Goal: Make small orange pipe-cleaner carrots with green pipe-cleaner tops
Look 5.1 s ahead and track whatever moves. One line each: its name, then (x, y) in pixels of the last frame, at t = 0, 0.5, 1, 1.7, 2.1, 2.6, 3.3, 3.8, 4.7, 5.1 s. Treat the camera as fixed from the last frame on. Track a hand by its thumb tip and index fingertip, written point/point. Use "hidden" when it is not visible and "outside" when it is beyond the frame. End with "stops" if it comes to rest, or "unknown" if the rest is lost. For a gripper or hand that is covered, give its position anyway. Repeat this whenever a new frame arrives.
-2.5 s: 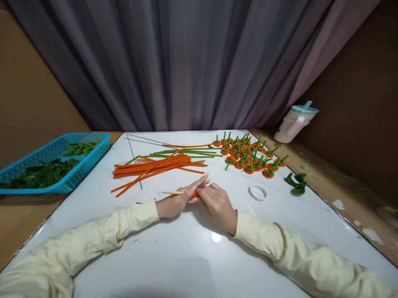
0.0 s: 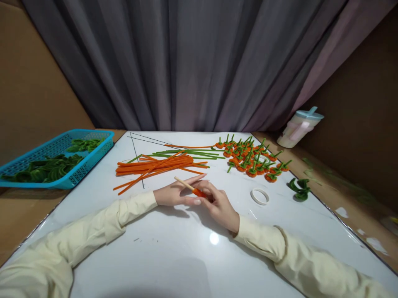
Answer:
thin wooden stick: (190, 187) (193, 178) (193, 178) (194, 180) (194, 182) (192, 178) (192, 181) (199, 192) (137, 161) hidden
coiled orange pipe cleaner: (200, 193) (198, 189) (198, 188) (199, 191) (199, 194) (198, 189) (194, 184) (201, 199) (204, 199) (205, 200)
left hand: (199, 204)/(207, 175) (199, 182)/(207, 185) (198, 179)/(208, 176) (202, 185)/(199, 206) (203, 188)/(196, 209) (201, 181)/(205, 198) (191, 166)/(202, 165) (202, 175)/(211, 182) (158, 141)/(156, 148) (166, 157)/(165, 160)
right hand: (197, 197)/(195, 190) (199, 190)/(195, 185) (199, 187)/(197, 184) (199, 188)/(195, 189) (199, 189)/(197, 188) (198, 186)/(194, 187) (201, 180)/(193, 179) (197, 186)/(193, 191) (196, 187)/(188, 193) (199, 180)/(187, 192)

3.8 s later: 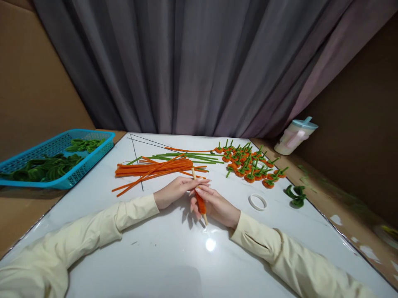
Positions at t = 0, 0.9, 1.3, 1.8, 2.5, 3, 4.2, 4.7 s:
thin wooden stick: (199, 196) (138, 163) hidden hidden hidden (196, 192) stops
coiled orange pipe cleaner: (201, 203) (203, 203) (204, 204) (207, 202) (205, 199) (206, 220) (184, 192) (177, 196)
green pipe cleaner: hidden hidden hidden hidden hidden hidden (194, 154) (216, 133)
left hand: (202, 179)/(211, 186) (159, 144)/(157, 151) (166, 160)/(165, 163) (188, 190)/(199, 184) (193, 193)/(201, 187) (207, 206)/(202, 196) (195, 172)/(198, 188) (197, 174)/(189, 200)
right hand: (197, 190)/(193, 195) (196, 191)/(188, 197) (199, 184)/(187, 196) (202, 182)/(191, 190) (207, 184)/(204, 177) (198, 179)/(199, 167) (199, 157)/(200, 155) (211, 129)/(210, 127)

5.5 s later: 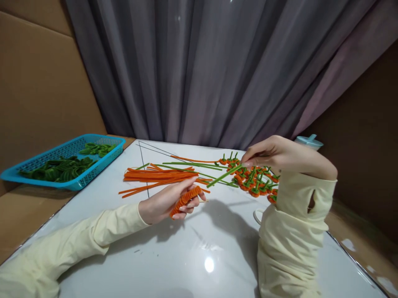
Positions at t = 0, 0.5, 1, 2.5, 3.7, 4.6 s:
coiled orange pipe cleaner: (185, 199) (188, 195) (186, 204) (191, 196) (190, 193) (193, 187)
green pipe cleaner: (239, 167) (234, 168) (219, 173) (210, 178) (222, 199) (221, 188)
left hand: (199, 177)/(206, 199) (203, 177)/(192, 198) (200, 175)/(203, 204) (206, 177)/(201, 195) (208, 177)/(200, 190) (210, 175)/(199, 190)
right hand: (243, 166)/(242, 169) (238, 169)/(235, 171) (223, 173)/(220, 176) (212, 176)/(213, 180) (228, 207)/(210, 208) (202, 217)/(207, 228)

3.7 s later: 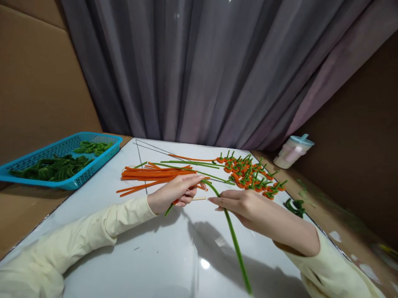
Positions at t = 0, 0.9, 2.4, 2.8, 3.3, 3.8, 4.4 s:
coiled orange pipe cleaner: (188, 191) (191, 185) (190, 174) (191, 172) (194, 185) (202, 191) (200, 192)
green pipe cleaner: (219, 197) (218, 186) (216, 175) (214, 175) (217, 177) (220, 192) (221, 188)
left hand: (206, 175)/(198, 188) (207, 173)/(197, 188) (199, 159)/(195, 174) (200, 158)/(194, 172) (208, 167)/(201, 179) (211, 176)/(203, 186) (201, 194)/(202, 195)
right hand: (225, 204)/(208, 205) (199, 214)/(205, 225) (196, 204)/(198, 211) (193, 205)/(191, 219) (208, 207)/(208, 201) (208, 214)/(206, 219) (223, 210)/(215, 211)

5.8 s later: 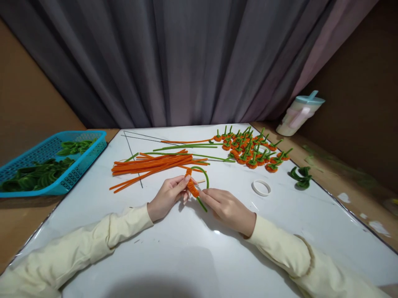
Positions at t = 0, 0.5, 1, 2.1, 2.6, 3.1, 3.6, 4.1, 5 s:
coiled orange pipe cleaner: (191, 185) (191, 183) (191, 183) (195, 183) (195, 183) (197, 180) (199, 178) (196, 178) (196, 187)
green pipe cleaner: (205, 175) (203, 175) (202, 176) (201, 177) (201, 176) (186, 197) (193, 172) (198, 183) (205, 184)
left hand: (192, 177)/(195, 187) (191, 177)/(188, 188) (190, 177)/(186, 188) (194, 174)/(200, 182) (196, 179)/(198, 184) (198, 177)/(198, 187) (191, 182)/(192, 191) (188, 181)/(189, 188) (196, 197)/(192, 195)
right hand: (209, 198)/(197, 198) (203, 195)/(195, 188) (201, 197)/(199, 194) (205, 196)/(202, 194) (202, 194)/(200, 189) (204, 195)/(201, 180) (192, 186)/(195, 176) (201, 177)/(202, 169) (201, 171)/(203, 166)

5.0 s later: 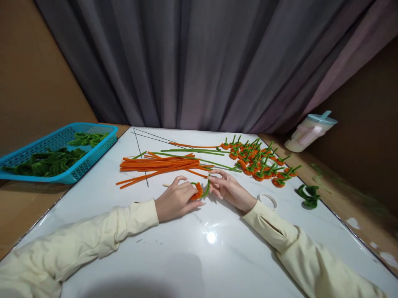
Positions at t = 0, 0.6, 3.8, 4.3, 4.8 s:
coiled orange pipe cleaner: (197, 192) (198, 192) (199, 218) stops
green pipe cleaner: (206, 190) (208, 191) (205, 225) stops

